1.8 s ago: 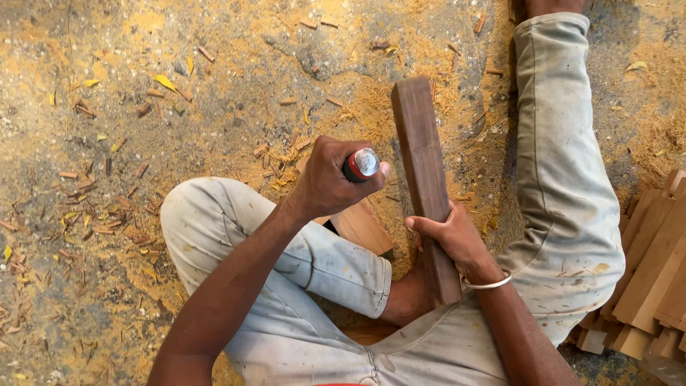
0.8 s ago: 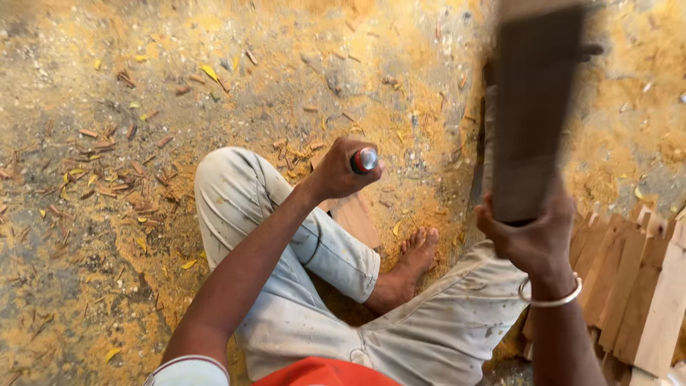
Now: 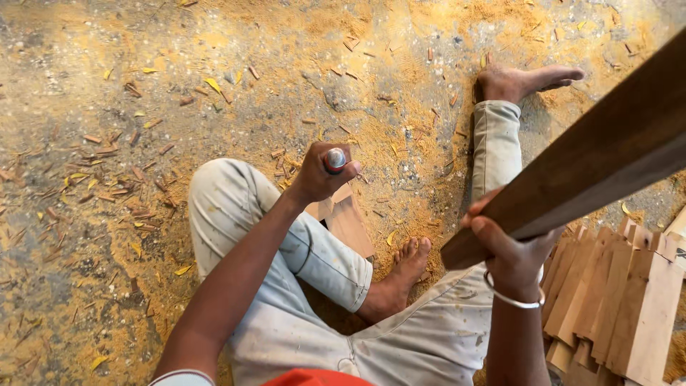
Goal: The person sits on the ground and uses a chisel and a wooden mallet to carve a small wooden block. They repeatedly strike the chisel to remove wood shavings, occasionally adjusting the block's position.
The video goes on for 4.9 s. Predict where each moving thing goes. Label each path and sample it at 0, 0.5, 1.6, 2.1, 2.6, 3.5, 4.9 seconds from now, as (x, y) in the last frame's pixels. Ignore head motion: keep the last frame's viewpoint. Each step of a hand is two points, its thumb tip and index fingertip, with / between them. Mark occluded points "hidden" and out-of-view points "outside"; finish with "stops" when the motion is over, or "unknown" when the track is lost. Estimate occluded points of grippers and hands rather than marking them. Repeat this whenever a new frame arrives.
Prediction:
chisel with green and red handle: (333, 164) (371, 186) (362, 177) (349, 184) (367, 176) (395, 162) (380, 165)
dark wooden mallet bar: (573, 166) (492, 198) (535, 202) (455, 156) (397, 192) (463, 219) (417, 194)
left hand: (359, 165)/(337, 173) (396, 189)/(374, 193) (386, 177)/(360, 183) (372, 186)/(351, 192) (372, 185)/(356, 172) (412, 163)/(400, 164) (393, 171)/(383, 173)
right hand: (478, 215)/(497, 196) (431, 261)/(434, 252) (455, 250)/(469, 227) (452, 228)/(474, 205) (443, 238)/(458, 219) (422, 276)/(423, 270) (425, 254)/(435, 225)

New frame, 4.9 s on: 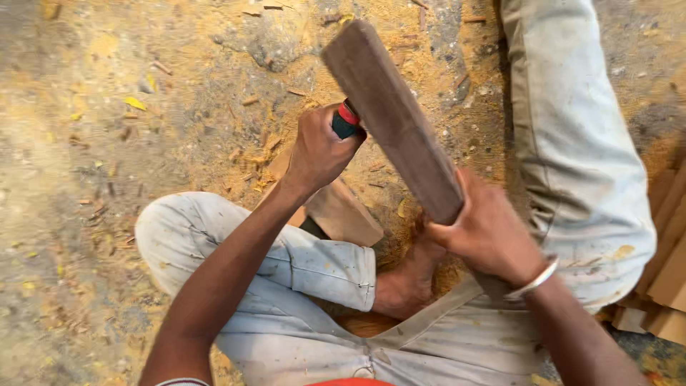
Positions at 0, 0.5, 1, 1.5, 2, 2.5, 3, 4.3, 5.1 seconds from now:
chisel with green and red handle: (343, 124) (317, 134) (350, 127) (350, 131) (342, 142) (338, 142) (223, 169) (256, 214) (270, 184)
dark wooden mallet bar: (407, 145) (453, 130) (478, 133) (574, 194) (576, 211) (535, 181) (444, 147) (434, 141) (679, 208)
left hand: (364, 126)/(352, 132) (355, 121)/(344, 130) (371, 125)/(359, 134) (370, 130)/(361, 137) (366, 138)/(355, 146) (361, 139)/(352, 145) (276, 138)/(252, 164) (291, 198)/(270, 218) (302, 178)/(287, 192)
right hand: (432, 230)/(444, 180) (440, 211)/(453, 179) (443, 212)/(466, 174) (532, 201)/(557, 177) (543, 205)/(557, 189) (465, 206)/(484, 200) (443, 217)/(472, 181) (424, 198)/(440, 180) (449, 321)/(483, 221)

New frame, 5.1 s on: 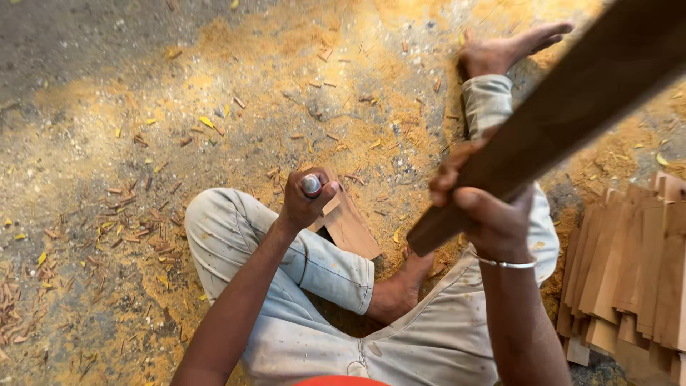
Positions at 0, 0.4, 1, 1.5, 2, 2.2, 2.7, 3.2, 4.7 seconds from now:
chisel with green and red handle: (311, 188) (292, 172) (258, 145) (278, 160) (422, 157) (458, 148) (442, 149) (434, 147) (345, 180)
dark wooden mallet bar: (541, 123) (358, 184) (402, 166) (409, 169) stops
light wooden block with tenon: (314, 223) (314, 223) (314, 223) (314, 223) (314, 223) (314, 223) (299, 211) (301, 214) (307, 215)
left hand: (336, 186)/(321, 197) (340, 177)/(329, 186) (266, 128)/(258, 141) (288, 149)/(284, 156) (203, 180)/(175, 157) (156, 240)/(150, 239) (231, 256)/(223, 251) (236, 240)/(225, 232) (316, 157)/(300, 135)
right hand: (462, 191)/(476, 148) (415, 226)/(426, 197) (413, 207)/(431, 194) (375, 201)/(397, 173) (399, 182)/(392, 193) (430, 161)/(418, 174) (415, 166)/(409, 182) (408, 166)/(403, 182) (348, 211)/(349, 220)

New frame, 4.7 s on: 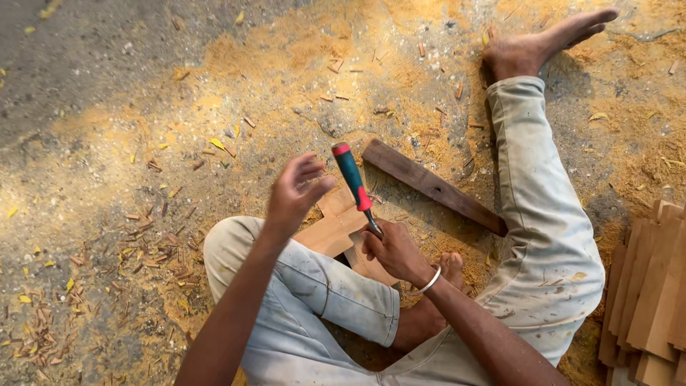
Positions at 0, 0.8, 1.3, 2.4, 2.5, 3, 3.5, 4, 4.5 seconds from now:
chisel with green and red handle: (362, 200) (369, 209) (373, 209) (354, 206) (357, 204) (348, 210) (344, 180) (391, 185) (404, 182)
dark wooden mallet bar: (433, 188) (428, 186) (441, 185) (585, 263) (588, 267) (589, 210) (511, 184) (524, 193) (522, 215)
left hand: (330, 182)/(312, 156) (398, 212)/(372, 216) (401, 214)/(375, 217) (378, 209)/(353, 216) (380, 208)/(355, 216) (374, 209)/(352, 219) (369, 171)/(358, 187) (415, 185)/(394, 194) (419, 185)/(406, 192)
right hand: (366, 233)/(368, 242) (440, 217)/(460, 195) (442, 197)/(443, 202) (588, 253)/(589, 226) (539, 249)/(549, 211) (474, 244)/(494, 216) (459, 265)/(462, 251) (474, 268)/(474, 262) (478, 276)/(478, 267)

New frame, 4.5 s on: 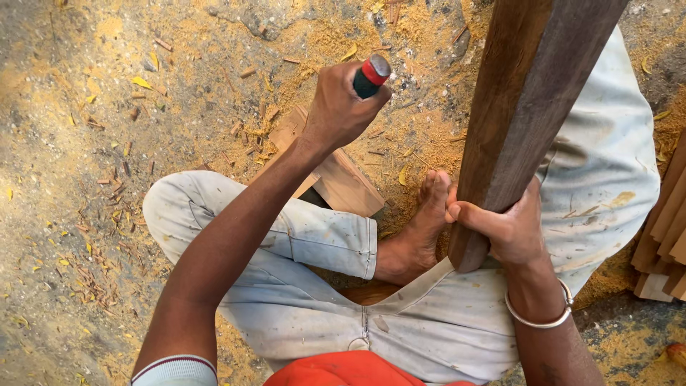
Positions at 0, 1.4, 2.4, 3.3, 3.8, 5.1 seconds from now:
chisel with green and red handle: (364, 84) (373, 91) (201, 107) (360, 102) (370, 107) (361, 123)
dark wooden mallet bar: (520, 113) (540, 184) (415, 131) (367, 139) stops
left hand: (385, 84)/(370, 96) (393, 93)/(380, 92) (225, 73)/(219, 103) (407, 75)/(395, 82) (413, 80)/(403, 85) (402, 107)/(387, 107)
right hand: (457, 204)/(459, 192) (549, 175)/(553, 158) (419, 179)/(446, 158) (422, 130)/(452, 116) (466, 111)/(471, 107) (330, 30)/(334, 12)

